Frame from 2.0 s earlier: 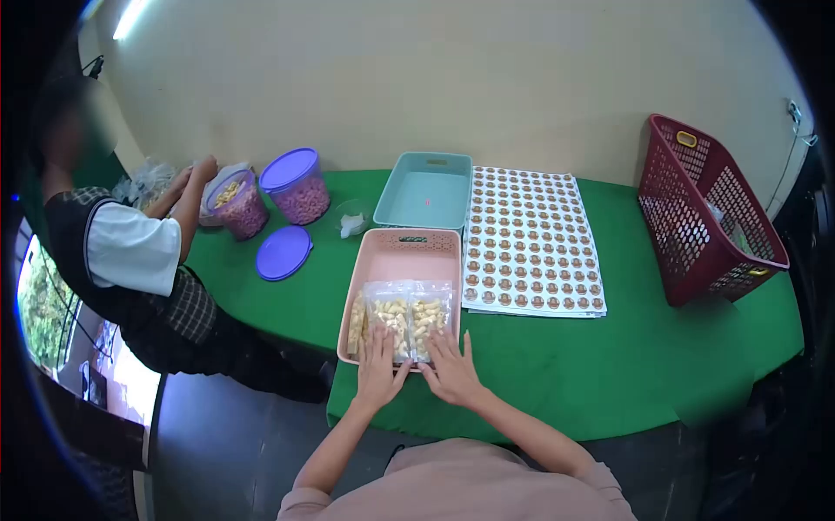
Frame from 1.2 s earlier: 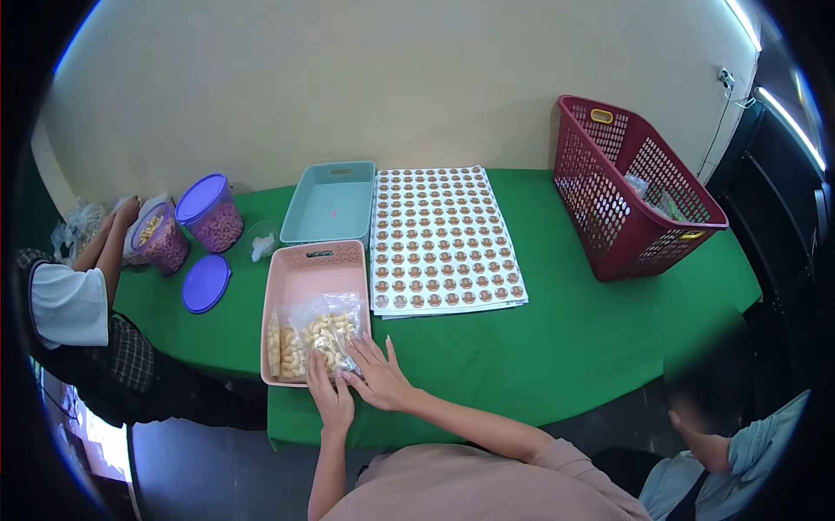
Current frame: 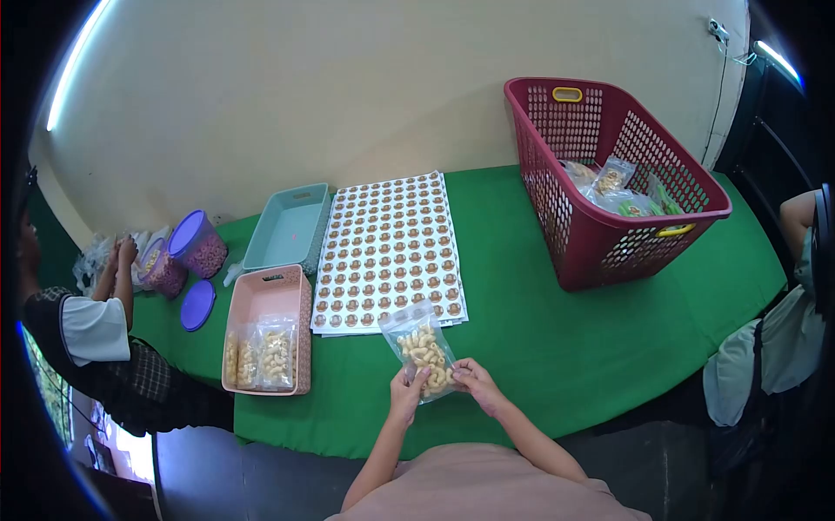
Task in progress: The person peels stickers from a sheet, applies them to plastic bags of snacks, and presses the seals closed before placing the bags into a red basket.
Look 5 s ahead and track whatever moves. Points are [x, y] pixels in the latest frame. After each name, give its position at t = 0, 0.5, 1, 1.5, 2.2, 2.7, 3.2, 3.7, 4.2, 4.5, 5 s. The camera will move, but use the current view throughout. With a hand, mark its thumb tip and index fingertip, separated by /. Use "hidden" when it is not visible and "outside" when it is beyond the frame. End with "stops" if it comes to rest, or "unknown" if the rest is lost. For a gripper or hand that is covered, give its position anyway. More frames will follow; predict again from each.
clear zip bag of yellow snacks: [421, 352] [409, 347] [401, 350] [384, 354] [388, 380] [407, 387] [430, 380] [442, 368] [447, 358] [447, 353] [456, 360]
white sheet of round stickers: [389, 251] [389, 251] [387, 253] [395, 264] [440, 323] [451, 341] [458, 340] [463, 340] [465, 337] [468, 334] [474, 339]
round brown sticker: [454, 310] [454, 310] [455, 308] [470, 328] [522, 412] [538, 429] stops
left hand: [427, 369]/[425, 360] [413, 362]/[412, 356] [405, 364]/[405, 358] [391, 369]/[390, 364] [395, 399]/[394, 392] [411, 407]/[409, 400] [435, 399]/[432, 394] [444, 387]/[441, 383] [449, 376]/[446, 374] [447, 370]/[446, 365] [455, 374]/[455, 371]
right hand: [454, 372]/[451, 368] [465, 315]/[464, 307] [460, 314]/[460, 306] [478, 332]/[478, 321] [532, 419]/[532, 408] [545, 437]/[545, 426] [548, 436]/[547, 425] [545, 441]/[539, 427] [544, 435]/[537, 426] [546, 435]/[540, 425] [547, 437]/[547, 419]

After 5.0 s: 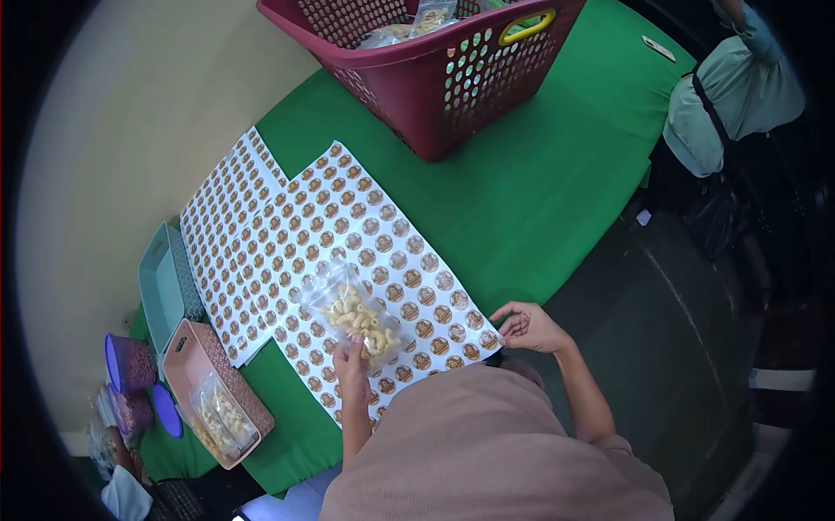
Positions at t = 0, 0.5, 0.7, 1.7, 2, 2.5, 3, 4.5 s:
clear zip bag of yellow snacks: [352, 315] [357, 314] [357, 315] [359, 317] [371, 315] [359, 365] [345, 387] [332, 394]
white sheet of round stickers: [361, 276] [359, 275] [359, 276] [360, 278] [362, 281] [363, 288] [357, 295] [362, 298]
left hand: [357, 336]/[359, 328] [361, 334]/[364, 326] [360, 335]/[362, 328] [367, 343]/[366, 333] [377, 340]/[376, 326] [364, 393]/[364, 377] [347, 412]/[348, 394] [336, 416]/[336, 399]
right hand: [503, 343]/[492, 321] [501, 344]/[498, 320] [502, 345]/[498, 321] [507, 338]/[505, 336] [517, 337]/[516, 331] [495, 337]/[499, 333] [500, 331]/[499, 332] [494, 346]/[498, 344]

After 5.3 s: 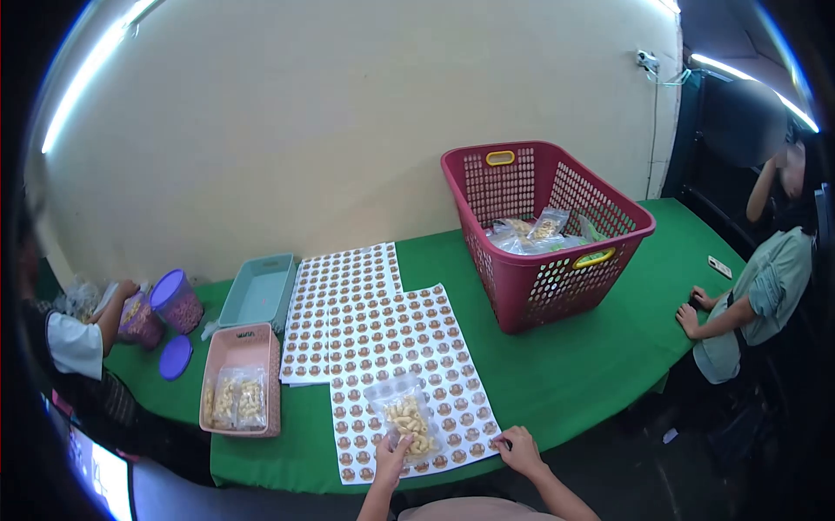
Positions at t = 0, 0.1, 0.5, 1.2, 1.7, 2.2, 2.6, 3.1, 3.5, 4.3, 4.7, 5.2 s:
clear zip bag of yellow snacks: [404, 418] [405, 425] [404, 422] [384, 399] [384, 395] [394, 348] [391, 368] [395, 374] [402, 375] [388, 383] [416, 395] [490, 427]
round brown sticker: [496, 443] [498, 440] [495, 443] [391, 407] [385, 404] [398, 353] [420, 360] [405, 382] [406, 380] [393, 392] [417, 403] [490, 434]
left hand: [409, 436]/[408, 431] [409, 441]/[408, 434] [411, 438]/[402, 431] [388, 418]/[381, 401] [376, 407]/[378, 394] [390, 353]/[393, 349] [377, 366]/[391, 366] [376, 376]/[385, 364] [386, 375]/[391, 361] [375, 387]/[378, 372] [408, 401]/[414, 395] [483, 429]/[476, 444]
right hand: [497, 443]/[499, 441] [497, 440]/[499, 438] [496, 439]/[496, 439] [396, 401]/[394, 397] [390, 399]/[390, 395] [402, 349]/[400, 349] [420, 357]/[420, 354] [413, 378]/[417, 365] [413, 376]/[424, 365] [405, 386]/[426, 388] [414, 405]/[415, 414] [492, 438]/[490, 437]

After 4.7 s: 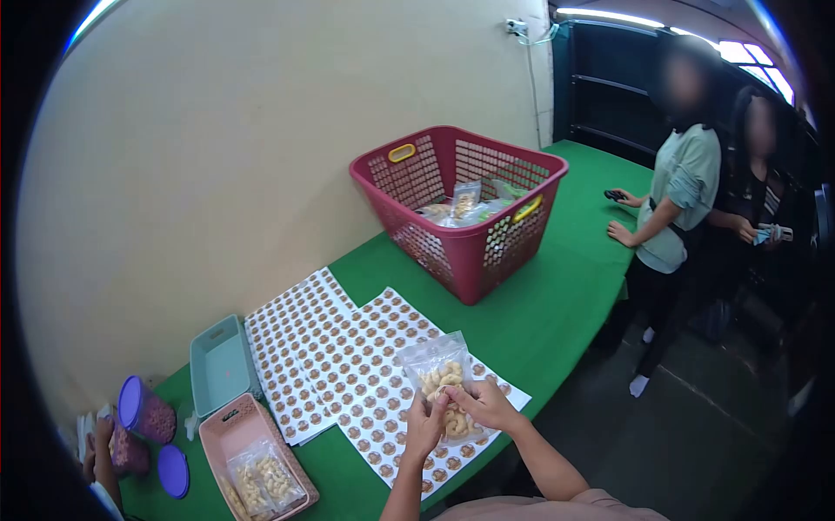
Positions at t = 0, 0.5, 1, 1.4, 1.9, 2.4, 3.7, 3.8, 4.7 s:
clear zip bag of yellow snacks: [444, 384] [499, 372] [558, 367] [574, 378] [560, 370] [540, 347] [582, 271] [577, 256] [421, 177]
round brown sticker: [447, 391] [506, 378] [567, 372] [585, 382] [569, 374] [550, 348] hidden hidden [438, 171]
left hand: [441, 393]/[438, 387] [521, 378]/[520, 396] [596, 353]/[589, 356] [616, 335]/[611, 336] [590, 319]/[588, 323] [549, 282]/[549, 287] [618, 214]/[615, 215] [614, 193]/[610, 194] [449, 110]/[447, 124]
right hand: [449, 392]/[451, 402] [537, 379]/[528, 383] [620, 358]/[604, 366] [629, 376]/[613, 364] [599, 319]/[590, 321] [572, 273]/[568, 277] [622, 189]/[620, 192] [620, 171]/[617, 176] [473, 131]/[459, 135]

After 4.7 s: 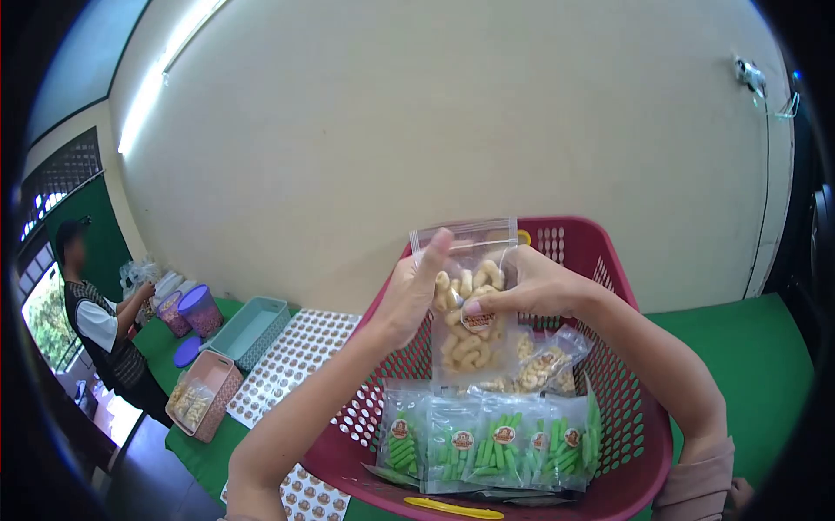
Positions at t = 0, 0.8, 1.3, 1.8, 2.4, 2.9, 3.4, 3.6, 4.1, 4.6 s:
clear zip bag of yellow snacks: [470, 305] [487, 302] [460, 328] [485, 331] [459, 303] [470, 373] [470, 373] [470, 373] [470, 373] hidden
round brown sticker: [478, 317] [493, 311] hidden hidden [474, 299] [487, 362] [487, 362] hidden hidden hidden
left hand: [443, 236]/[469, 255] [478, 318]/[473, 297] [444, 287]/[457, 283] [456, 298]/[448, 297] [458, 303]/[456, 290] [422, 293]/[406, 270] [243, 472]/[236, 428] outside/[271, 516] outside outside
right hand: [472, 314]/[472, 295] [485, 310]/[482, 288] [470, 306]/[486, 271] [481, 300]/[491, 310] [471, 336]/[473, 307] [553, 274]/[575, 262] outside/[610, 493] unknown

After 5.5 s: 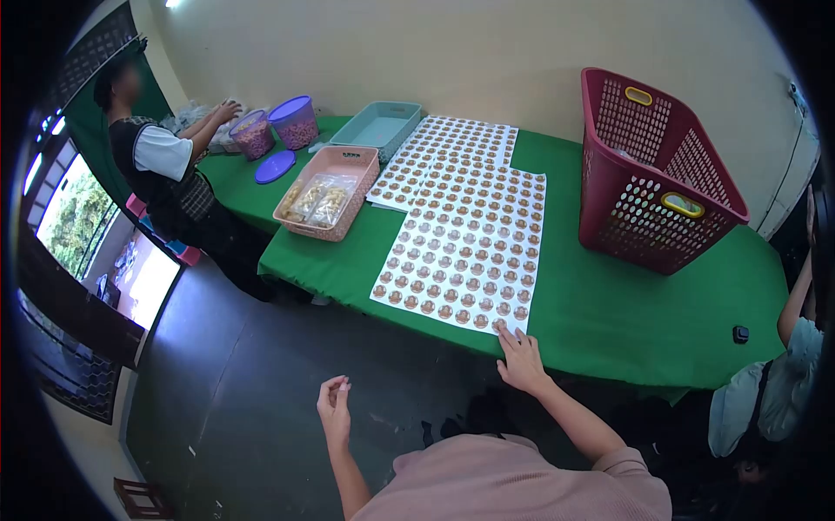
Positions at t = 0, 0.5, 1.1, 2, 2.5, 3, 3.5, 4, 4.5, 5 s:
round brown sticker: hidden hidden hidden hidden hidden hidden [395, 246] [492, 247] [552, 251] [547, 252]
left hand: [342, 385]/[344, 378] [344, 385]/[345, 379] [327, 317]/[329, 312] [474, 299]/[481, 293] [491, 321]/[502, 322] [432, 263]/[436, 255] [383, 243]/[387, 230] [309, 199]/[305, 193] [327, 211]/[308, 189] [330, 197]/[316, 191]
right hand: [501, 361]/[504, 333] [500, 347]/[510, 315] [496, 320]/[507, 292] [521, 315]/[521, 317] [522, 321]/[524, 318] [499, 319]/[507, 314] [400, 256]/[397, 242] [490, 252]/[493, 249] [553, 258]/[554, 257] [550, 261]/[551, 257]

